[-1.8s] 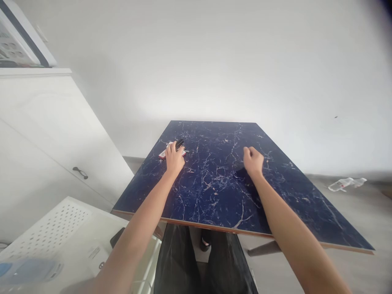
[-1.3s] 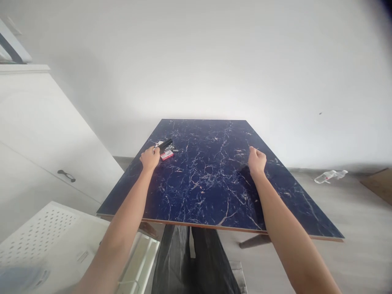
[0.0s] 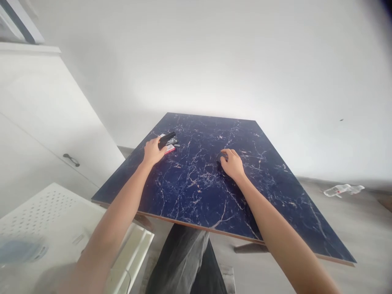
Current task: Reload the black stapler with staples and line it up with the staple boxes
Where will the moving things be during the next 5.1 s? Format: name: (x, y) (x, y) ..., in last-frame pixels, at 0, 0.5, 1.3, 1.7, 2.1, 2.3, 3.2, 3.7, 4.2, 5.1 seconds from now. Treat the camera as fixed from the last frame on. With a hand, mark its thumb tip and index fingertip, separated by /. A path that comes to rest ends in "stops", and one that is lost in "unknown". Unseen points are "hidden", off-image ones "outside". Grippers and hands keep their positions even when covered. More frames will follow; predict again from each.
black stapler: (166, 140) (166, 140) (166, 140) (166, 140) (166, 140) (166, 140) (171, 140) (201, 158) (193, 156) (192, 155)
red and white staple box: (170, 149) (170, 149) (170, 149) (170, 149) (170, 149) (170, 150) (170, 152) (192, 170) stops
red and white staple box: (152, 148) (152, 148) (152, 148) (152, 148) (152, 148) (152, 148) (160, 155) (168, 162) (179, 170) (179, 170)
small white patterned staple box: (162, 136) (162, 136) (162, 136) (162, 136) (162, 136) (162, 136) (168, 137) (196, 152) stops
silver strip of staples: (177, 145) (177, 145) (177, 145) (177, 145) (177, 145) (177, 146) (179, 148) (204, 170) stops
left hand: (166, 147)/(162, 137) (169, 148)/(160, 134) (155, 141)/(151, 136) (164, 146)/(160, 137) (168, 145)/(162, 134) (187, 149)/(187, 141) (173, 145)/(171, 139) (198, 162)/(196, 147) (191, 158)/(191, 154) (189, 157)/(190, 152)
right hand: (224, 157)/(220, 152) (226, 158)/(224, 153) (228, 158)/(225, 155) (227, 159)/(224, 155) (222, 159)/(220, 155) (206, 159)/(208, 150) (210, 160)/(206, 157) (211, 164)/(205, 156) (227, 158)/(223, 154) (205, 169)/(205, 168)

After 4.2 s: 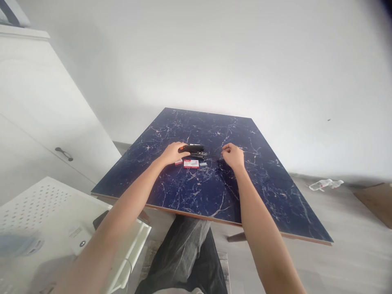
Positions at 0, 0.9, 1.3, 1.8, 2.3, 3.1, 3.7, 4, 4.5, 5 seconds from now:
silver strip of staples: (203, 164) (203, 164) (213, 146) (217, 146) (211, 151) (209, 155) (208, 156) (208, 156) (210, 157) hidden
right hand: (225, 153)/(221, 150) (204, 163)/(203, 163) (214, 148)/(214, 149) (216, 148)/(220, 148) (211, 154)/(213, 153) (209, 159)/(209, 153) (209, 159)/(209, 153) (209, 159)/(209, 153) (218, 147)/(220, 158) (192, 165)/(200, 171)

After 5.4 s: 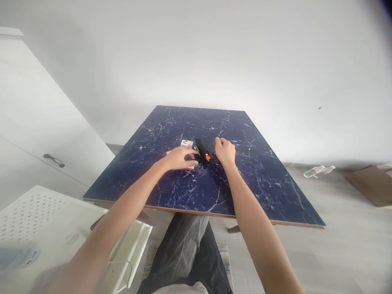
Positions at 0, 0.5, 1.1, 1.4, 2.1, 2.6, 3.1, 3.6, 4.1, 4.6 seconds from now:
red and white staple box: (190, 166) (189, 157) (190, 159) (191, 160) (191, 164) stops
red and white staple box: (170, 153) (170, 153) (170, 153) (170, 153) (172, 156) (191, 157) stops
left hand: (198, 163)/(200, 155) (193, 159)/(192, 149) (190, 168)/(193, 154) (194, 167)/(197, 150) (177, 164)/(179, 148) (192, 165)/(195, 147) (191, 167)/(195, 148) (181, 149)/(189, 146) (179, 151)/(190, 147) (187, 154)/(193, 143)
right hand: (217, 138)/(215, 147) (203, 145)/(204, 154) stops

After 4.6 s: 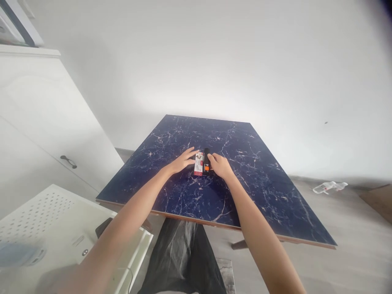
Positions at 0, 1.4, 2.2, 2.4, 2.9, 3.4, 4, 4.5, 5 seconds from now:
black stapler: (207, 161) (271, 156) (267, 158) (267, 158) (267, 158) (267, 158) (265, 156) (198, 144) (172, 142)
red and white staple box: (198, 173) (260, 164) (257, 164) (257, 164) (257, 164) (257, 164) (254, 164) (190, 154) hidden
red and white staple box: (198, 168) (258, 160) (257, 160) (257, 160) (257, 160) (257, 160) (255, 159) (191, 150) hidden
small white patterned staple box: (200, 158) (256, 152) (254, 153) (254, 153) (254, 153) (254, 153) (252, 153) (191, 143) (165, 139)
left hand: (195, 161)/(201, 151) (227, 143)/(226, 146) (210, 158)/(203, 165) (209, 158)/(209, 160) (207, 161)/(210, 160) (209, 161)/(209, 161) (177, 149)/(177, 143) (175, 146)/(174, 141) (169, 145)/(169, 141)
right hand: (210, 154)/(212, 163) (278, 157)/(281, 155) (211, 160)/(214, 169) (211, 160)/(212, 167) (211, 159)/(208, 161) (210, 160)/(208, 161) (261, 160)/(264, 165) (195, 150)/(197, 153) (177, 153)/(172, 151)

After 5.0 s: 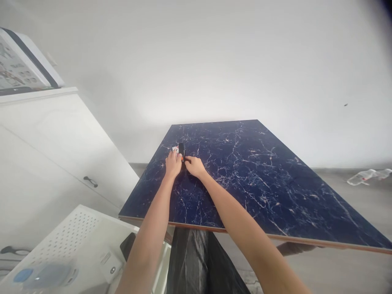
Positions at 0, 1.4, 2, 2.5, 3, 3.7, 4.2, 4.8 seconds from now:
black stapler: (182, 152) (191, 156) (188, 159) (183, 154) (182, 154) (184, 151) (180, 153) (179, 153)
red and white staple box: hidden hidden hidden hidden hidden (188, 155) (184, 159) (184, 163)
left hand: (179, 155)/(179, 151) (189, 161)/(195, 155) (188, 159)/(189, 153) (184, 161)/(184, 160) (176, 159)/(178, 155) (188, 164)/(189, 159) (180, 163)/(183, 160) (182, 162)/(179, 156)
right hand: (188, 162)/(183, 161) (191, 153)/(189, 154) (192, 154)/(190, 151) (189, 155)/(185, 141) (192, 153)/(189, 145) (198, 155)/(194, 151) (193, 158)/(190, 156) (189, 161)/(189, 156)

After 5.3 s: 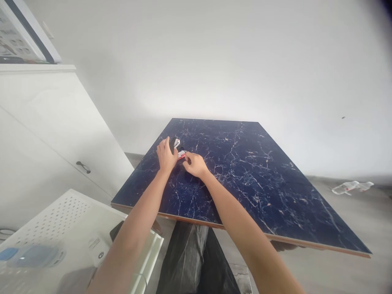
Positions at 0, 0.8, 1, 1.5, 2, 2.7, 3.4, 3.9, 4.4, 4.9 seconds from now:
black stapler: (173, 145) (174, 145) (175, 145) (188, 149) (209, 164) stops
red and white staple box: (181, 155) (180, 155) (180, 155) (186, 159) (206, 178) stops
small white patterned staple box: (177, 143) (178, 139) (178, 139) (195, 146) (210, 157) stops
left hand: (175, 148)/(169, 136) (172, 149)/(170, 143) (168, 141)/(166, 138) (189, 145)/(190, 145) (202, 153)/(206, 152) (199, 153)/(195, 163) stops
right hand: (187, 162)/(187, 162) (210, 157)/(214, 161) (209, 158)/(212, 162) (211, 153)/(214, 158) (223, 156)/(217, 162) (232, 170)/(231, 170) (234, 154)/(230, 156) (236, 156)/(234, 160) (236, 159)/(233, 156) (230, 160)/(230, 156)

